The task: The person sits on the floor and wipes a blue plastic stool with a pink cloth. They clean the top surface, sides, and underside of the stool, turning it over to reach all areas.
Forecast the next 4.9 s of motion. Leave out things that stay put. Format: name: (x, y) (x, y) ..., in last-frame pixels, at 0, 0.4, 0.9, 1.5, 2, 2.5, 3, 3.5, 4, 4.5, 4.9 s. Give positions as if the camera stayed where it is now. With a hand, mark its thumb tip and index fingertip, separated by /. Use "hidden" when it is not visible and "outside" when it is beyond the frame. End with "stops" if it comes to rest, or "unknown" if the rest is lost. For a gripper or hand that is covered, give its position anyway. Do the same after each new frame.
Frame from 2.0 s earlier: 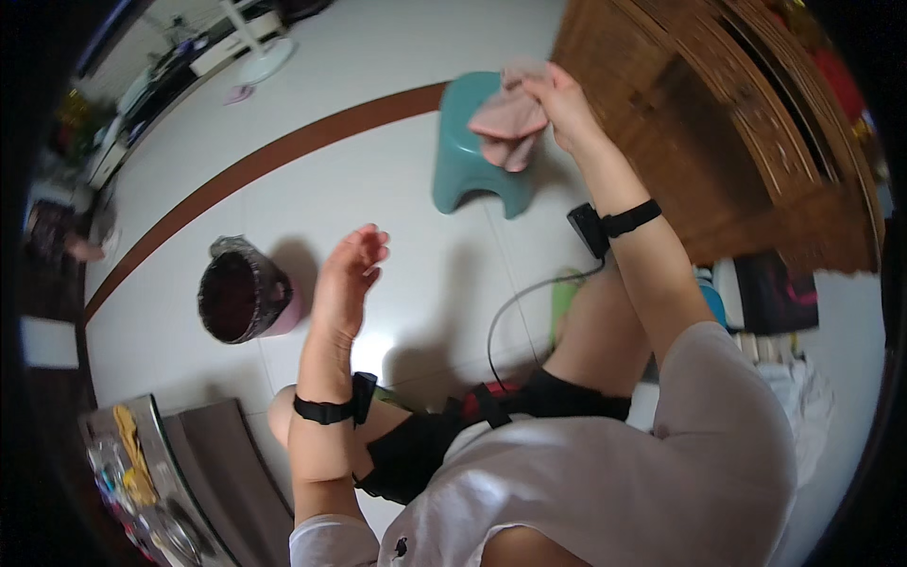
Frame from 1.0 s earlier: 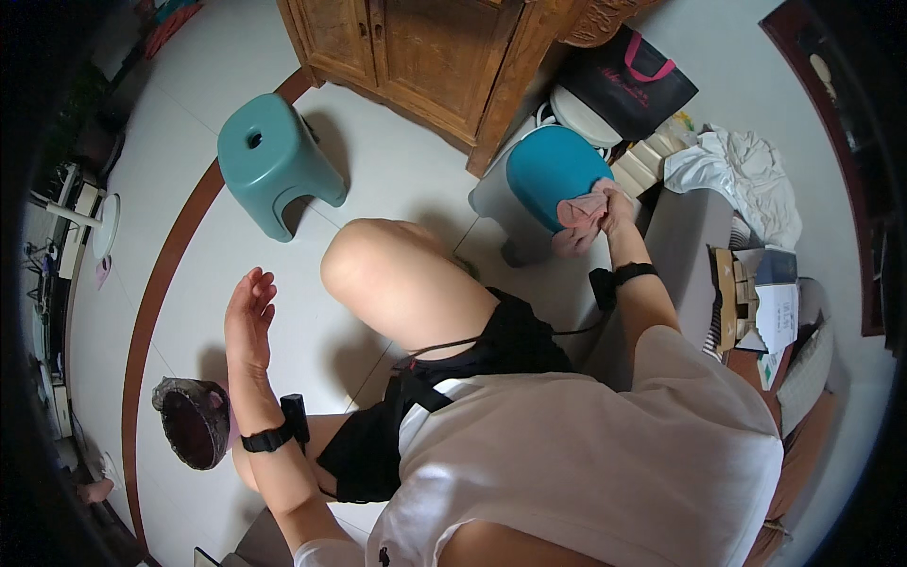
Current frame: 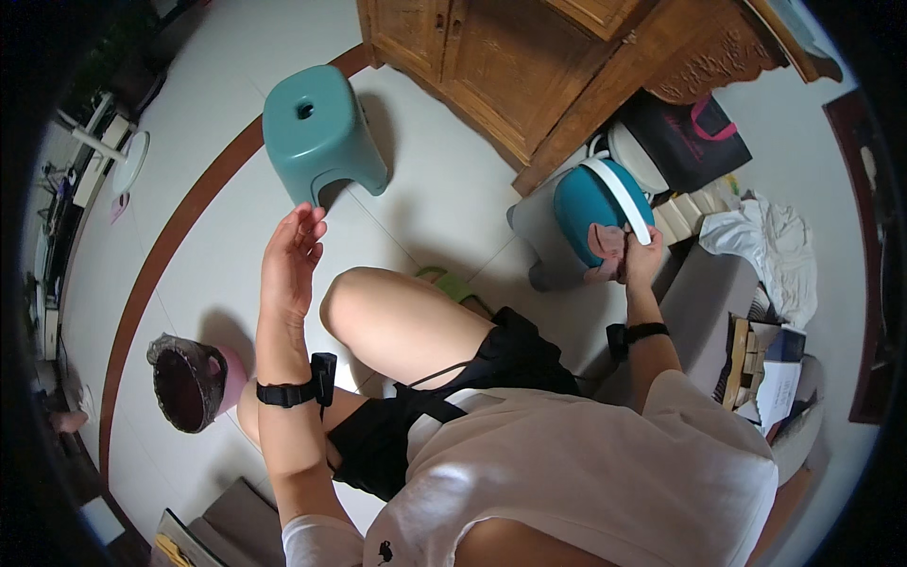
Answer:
pink cloth: (607, 251) (591, 243) (311, 229) (270, 339) (333, 300) (329, 316) (261, 339) (271, 294) (319, 250) (293, 333) (333, 365)
blue-topped grey stool with white handle: (584, 220) (542, 226) (259, 203) (252, 329) (317, 329) (308, 335) (315, 343) (309, 344) stops
left hand: (293, 215)/(308, 206) (258, 233)/(275, 222) (190, 278)/(214, 256) (196, 372)/(217, 358) (302, 348)/(311, 362) (305, 348)/(304, 356) (309, 345)/(310, 344) (310, 347)/(310, 350) (314, 344)/(309, 345) (249, 329)/(286, 330) (288, 329)/(290, 337)
right hand: (633, 232)/(641, 230) (631, 194)/(635, 182) (330, 154)/(308, 131) (237, 306)/(219, 310) (307, 275)/(290, 250) (341, 306)/(330, 295) (292, 334)/(255, 330) (302, 305)/(277, 305) (305, 245)/(305, 239) (318, 347)/(286, 341) (347, 355)/(325, 360)

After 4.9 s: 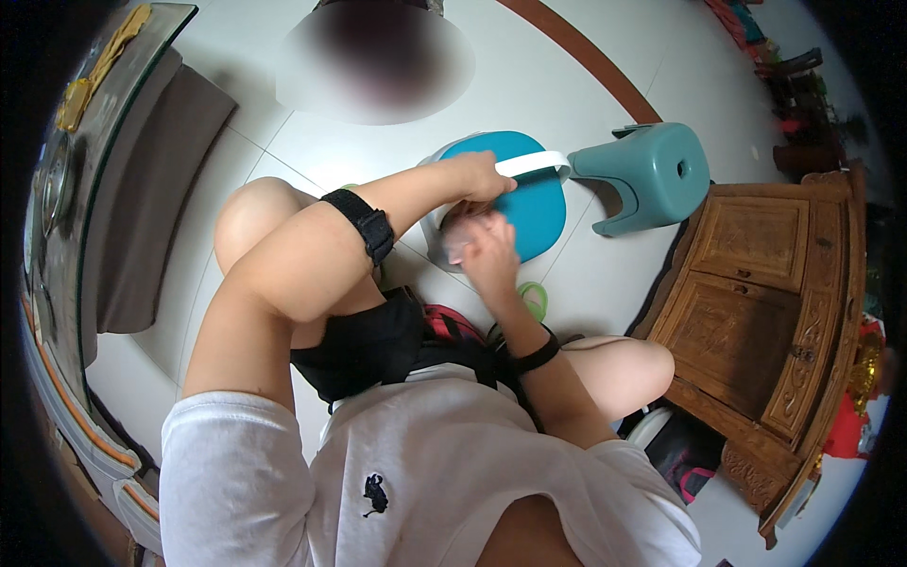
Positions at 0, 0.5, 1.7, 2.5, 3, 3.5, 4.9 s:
pink cloth: (462, 230) (484, 225) (480, 178) (482, 176) (492, 173) (523, 180) (531, 270)
blue-topped grey stool with white handle: (496, 201) (490, 200) (464, 218) (459, 228) (472, 244) (478, 244) (491, 205)
left hand: (517, 185)/(488, 177) (519, 194)/(504, 180) (483, 312)/(490, 301) (482, 303)/(493, 283) (483, 265)/(485, 249) (500, 266)/(491, 247) (496, 216)/(482, 187)
right hand: (478, 246)/(466, 220) (461, 234)/(457, 212) (511, 214)/(487, 196) (495, 172)/(478, 169) (513, 199)/(496, 185) (526, 216)/(517, 187) (541, 237)/(528, 236)

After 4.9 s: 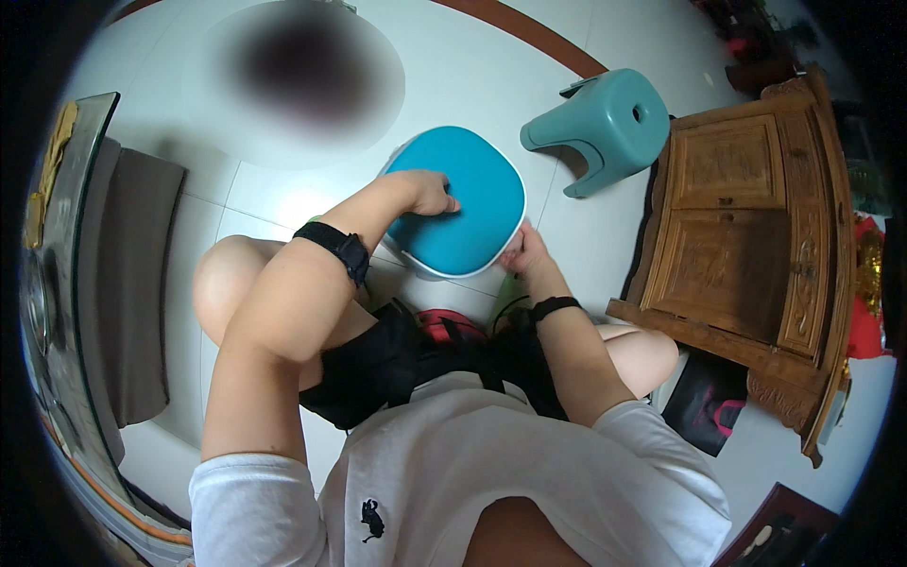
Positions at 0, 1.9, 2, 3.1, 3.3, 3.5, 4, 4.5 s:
pink cloth: (512, 251) (456, 126) (440, 130) (493, 209) (489, 220) (477, 212) (479, 174) (499, 174)
blue-topped grey stool with white handle: (453, 201) (438, 175) (436, 173) (437, 173) (445, 174) (434, 171) (503, 214) (502, 180)
left hand: (461, 211)/(440, 186) (431, 249)/(414, 227) (433, 250)/(413, 231) (421, 231)/(395, 226) (425, 223)/(402, 219) (422, 217)/(405, 205) (486, 274)/(478, 237) (451, 224)/(442, 211)
right hand: (513, 216)/(500, 219) (437, 159)/(422, 127) (429, 163)/(410, 133) (498, 193)/(512, 185) (496, 198)/(506, 197) (485, 197)/(498, 192) (471, 194)/(498, 172) (513, 190)/(530, 165)

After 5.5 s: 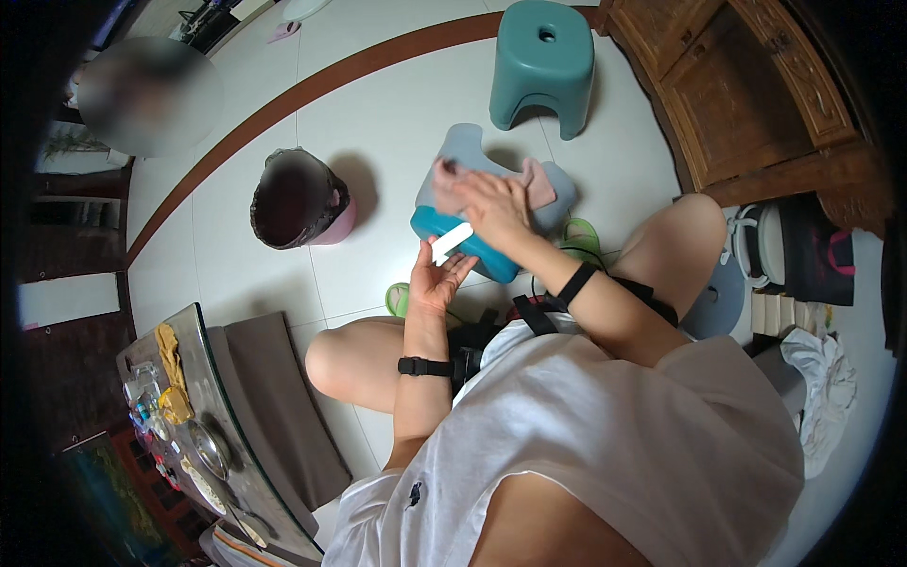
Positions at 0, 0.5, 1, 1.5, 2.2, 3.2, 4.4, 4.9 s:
pink cloth: (489, 184) (487, 197) (498, 211) (509, 196) (529, 176) (529, 249) (497, 220) (533, 194)
blue-topped grey stool with white handle: (489, 201) (491, 193) (490, 189) (520, 193) stops
left hand: (422, 240)/(438, 236) (421, 229)/(438, 225) (422, 229)/(438, 227) (467, 233)/(474, 228) (486, 239)/(491, 238) stops
right hand: (473, 208)/(459, 186) (487, 225)/(470, 207) (492, 239)/(466, 222) (484, 238)/(467, 216) (485, 207)/(475, 193) (523, 239)/(513, 233) (498, 250)/(482, 226) (536, 192)/(528, 162)

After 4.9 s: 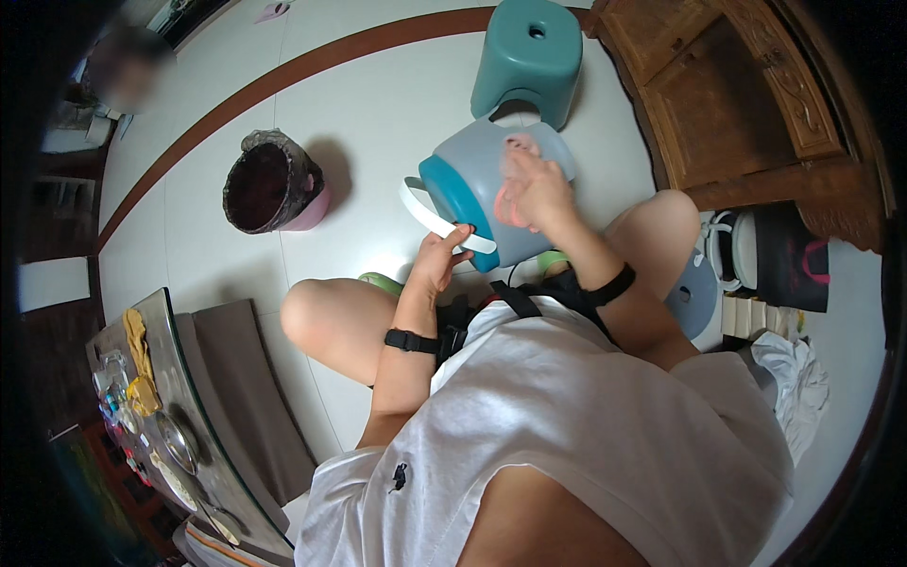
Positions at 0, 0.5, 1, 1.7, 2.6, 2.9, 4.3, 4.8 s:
pink cloth: (512, 187) (538, 175) (502, 192) (527, 223) (523, 219) (506, 195) (517, 193) (505, 205)
blue-topped grey stool with white handle: (496, 191) (500, 188) (503, 193) (511, 203) (512, 200) (512, 204) (504, 206) (475, 192)
left hand: (464, 227)/(467, 224) (462, 223)/(466, 222) (466, 228)/(469, 229) (467, 229)/(461, 219) (474, 229)/(470, 214) (480, 226)/(464, 210) (467, 218)/(456, 208) (429, 204)/(394, 226)
right hand: (515, 185)/(509, 154) (538, 151)/(532, 130) (506, 170)/(500, 152) (475, 215)/(456, 204) (479, 209)/(466, 190) (506, 151)/(510, 134) (524, 152)/(536, 144) (501, 169)/(494, 157)

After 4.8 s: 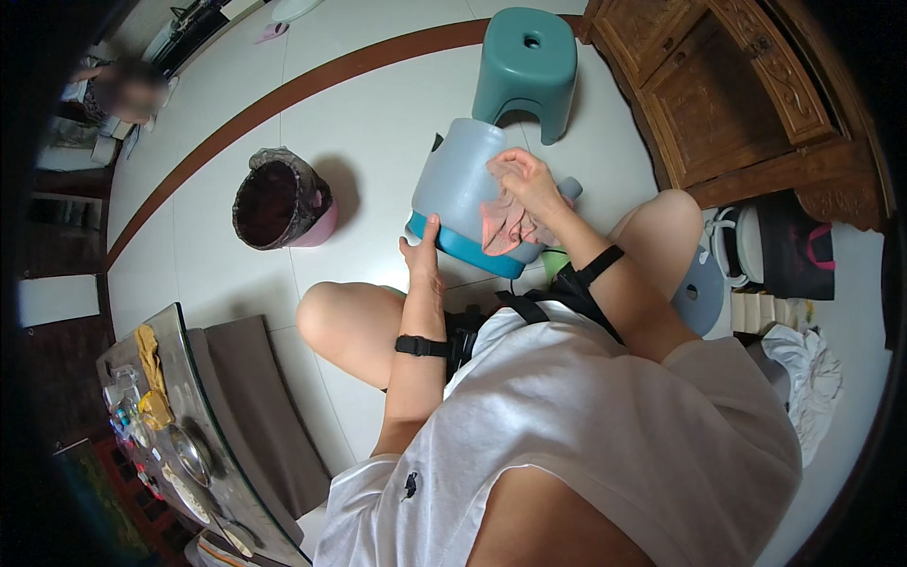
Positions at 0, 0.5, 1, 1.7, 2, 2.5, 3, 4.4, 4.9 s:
pink cloth: (510, 213) (518, 217) (516, 196) (485, 229) (480, 224) (433, 177) (391, 164) (459, 154) (454, 179)
blue-topped grey stool with white handle: (480, 201) (474, 208) (479, 199) (485, 200) (489, 201) (487, 208) (474, 186) (455, 130) (457, 136)
left hand: (436, 215)/(403, 238) (468, 227)/(414, 207) (487, 243)/(435, 203) (488, 251)/(451, 207) (454, 225)/(450, 218) (451, 215)/(445, 200) (413, 190)/(395, 177) (497, 211)/(488, 172) (496, 208)/(491, 160)
right hand: (504, 178)/(497, 166) (510, 174)/(501, 164) (476, 185)/(470, 164) (467, 224)/(458, 205) (480, 166)/(492, 144) (488, 181)/(492, 171) (458, 133)/(453, 163) (486, 79)/(490, 117) (491, 77)/(487, 114)

